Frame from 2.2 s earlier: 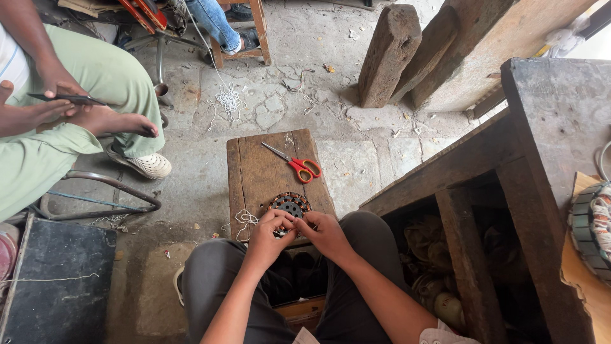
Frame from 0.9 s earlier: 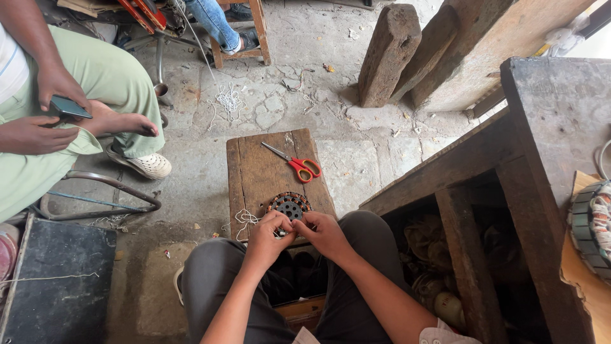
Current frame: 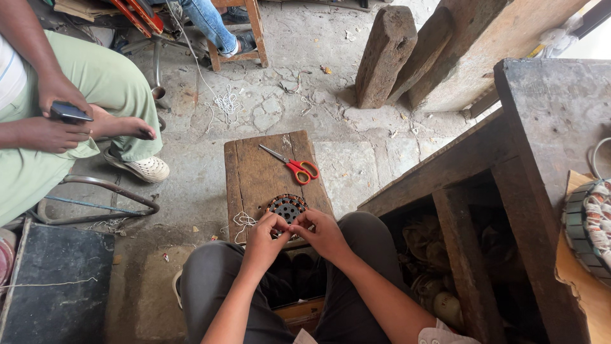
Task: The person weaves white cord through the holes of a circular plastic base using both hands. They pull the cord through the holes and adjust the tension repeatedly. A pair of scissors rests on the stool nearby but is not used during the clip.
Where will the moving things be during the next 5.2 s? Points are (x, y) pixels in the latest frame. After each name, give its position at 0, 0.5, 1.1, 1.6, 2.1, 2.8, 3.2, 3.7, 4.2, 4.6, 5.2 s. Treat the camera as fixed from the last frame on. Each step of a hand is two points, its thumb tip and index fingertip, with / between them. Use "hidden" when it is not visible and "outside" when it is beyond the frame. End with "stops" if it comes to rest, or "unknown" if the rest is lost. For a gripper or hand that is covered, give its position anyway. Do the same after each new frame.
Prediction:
white cord: (245, 224) (245, 224) (247, 223) (247, 224) (247, 224) (247, 223) (245, 224) (244, 223) (246, 224) (247, 224) (223, 214)
left hand: (292, 230)/(285, 229) (294, 231)/(286, 229) (296, 234)/(288, 232) (299, 234)/(296, 226) (296, 232)/(295, 229) (296, 231)/(293, 229) (293, 227)/(289, 226) (294, 229)/(290, 228) (294, 232)/(292, 228) (291, 226)/(287, 227) (175, 210)/(188, 199)
right hand: (292, 229)/(297, 227) (294, 225)/(301, 225) (295, 222)/(305, 231) (297, 219)/(302, 226) (296, 220)/(303, 227) (297, 221)/(303, 227) (294, 224)/(294, 219) (296, 224)/(297, 222) (299, 223)/(297, 220) (307, 212)/(302, 205) (321, 204)/(326, 176)

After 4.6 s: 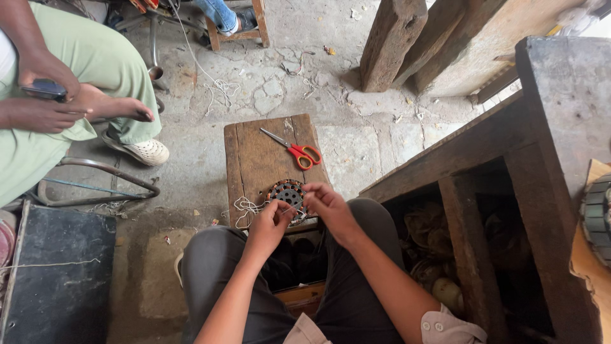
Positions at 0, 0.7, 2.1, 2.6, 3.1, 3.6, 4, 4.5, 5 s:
white cord: (248, 208) (224, 199) (252, 200) (252, 200) (253, 201) (252, 200) (251, 201) (238, 197) (241, 197)
left hand: (292, 211)/(288, 212) (175, 194)/(188, 183) (96, 187)/(157, 159) (52, 221)/(141, 191) (68, 195)/(131, 178) (117, 168)/(137, 148) outside (275, 201)/(267, 193) (293, 215)/(296, 200)
right hand: (308, 198)/(304, 191) (323, 190)/(329, 161) (307, 209)/(312, 207) (305, 210)/(309, 205) (303, 208)/(308, 204) (304, 211)/(306, 204) (303, 212)/(305, 206) (304, 212)/(307, 209) (314, 183)/(317, 183)

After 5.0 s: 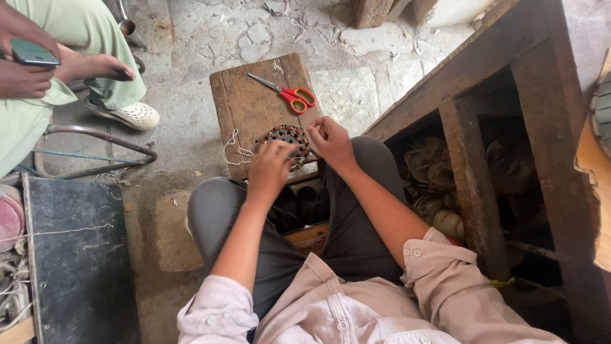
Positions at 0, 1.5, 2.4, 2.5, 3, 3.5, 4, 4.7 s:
white cord: (238, 150) (257, 145) (189, 152) (188, 151) (194, 155) (225, 166) (234, 169) (237, 171)
left hand: (292, 163)/(294, 148) (213, 123)/(237, 108) (140, 141)/(144, 126) (140, 140)/(146, 124) (145, 136)/(146, 127) (214, 141)/(209, 147) (290, 159)/(292, 146) (297, 156)/(293, 155)
right hand: (311, 128)/(314, 129) (303, 137)/(301, 159) (362, 102)/(362, 114) (362, 100)/(366, 100) (313, 134)/(312, 114) (304, 162)/(308, 160) (309, 132)/(313, 131) (302, 158)/(304, 153)

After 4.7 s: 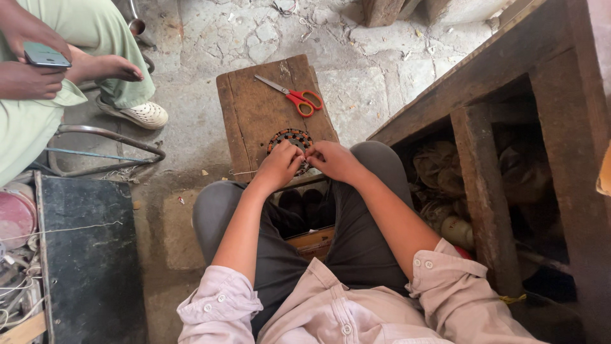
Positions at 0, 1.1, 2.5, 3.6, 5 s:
white cord: (243, 173) (231, 137) (235, 139) (239, 118) (242, 118)
left hand: (303, 158)/(299, 157) (179, 130)/(182, 107) (185, 124)/(192, 117) (310, 176)/(311, 161) (303, 161)/(303, 155)
right hand: (308, 161)/(310, 156) (320, 134)/(323, 146) (339, 120)/(365, 82) (320, 146)/(321, 143) (312, 174)/(315, 167)

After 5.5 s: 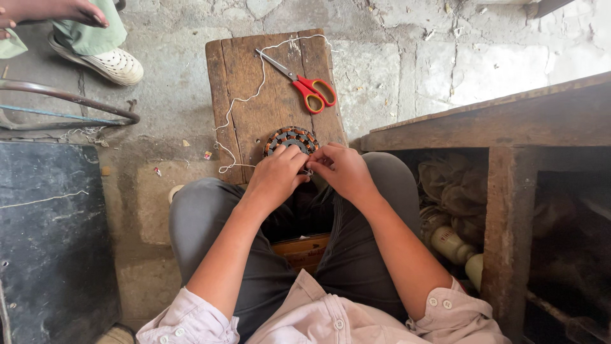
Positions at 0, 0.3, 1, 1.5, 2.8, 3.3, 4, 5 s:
white cord: (235, 99) (234, 100) (235, 99) (235, 100) (193, 129) (186, 119) (228, 129) (223, 130)
left hand: (306, 181)/(303, 165) (308, 180)/(308, 165) (309, 163)/(305, 160) (300, 146)/(301, 150) (143, 114)/(115, 95) (154, 104)/(123, 91) (216, 122)/(208, 108) (305, 174)/(307, 163)
right hand: (310, 166)/(314, 161) (319, 158)/(322, 150) (311, 177)/(315, 172) (312, 153)/(308, 162) (366, 124)/(375, 117) (352, 132)/(363, 101) (316, 180)/(318, 175) (322, 142)/(328, 137)

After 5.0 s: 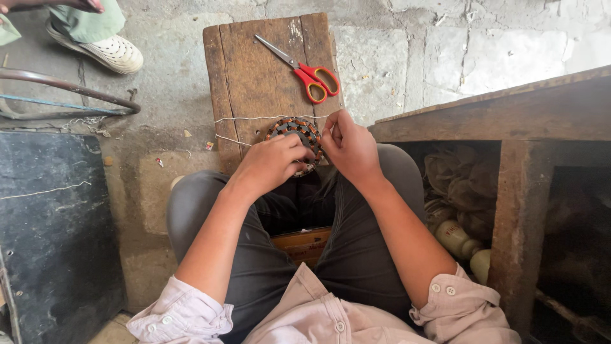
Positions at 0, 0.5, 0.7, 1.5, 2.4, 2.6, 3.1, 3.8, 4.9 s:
white cord: (221, 120) (223, 121) (223, 121) (222, 121) (221, 122) (221, 122) (222, 121) (258, 119) (200, 114)
left hand: (306, 166)/(308, 155) (302, 156)/(303, 154) (292, 143)/(291, 140) (302, 149)/(298, 124) (310, 173)/(316, 131) (310, 170)/(314, 131) (308, 162)/(308, 137) (295, 134)/(315, 137) (124, 104)/(127, 85)
right hand: (324, 133)/(331, 128) (318, 146)/(322, 139) (317, 149)/(321, 143) (311, 174)/(319, 168) (316, 145)/(321, 148) (314, 148)/(319, 149) (308, 175)/(319, 163) (369, 105)/(353, 148) (340, 114)/(339, 98)

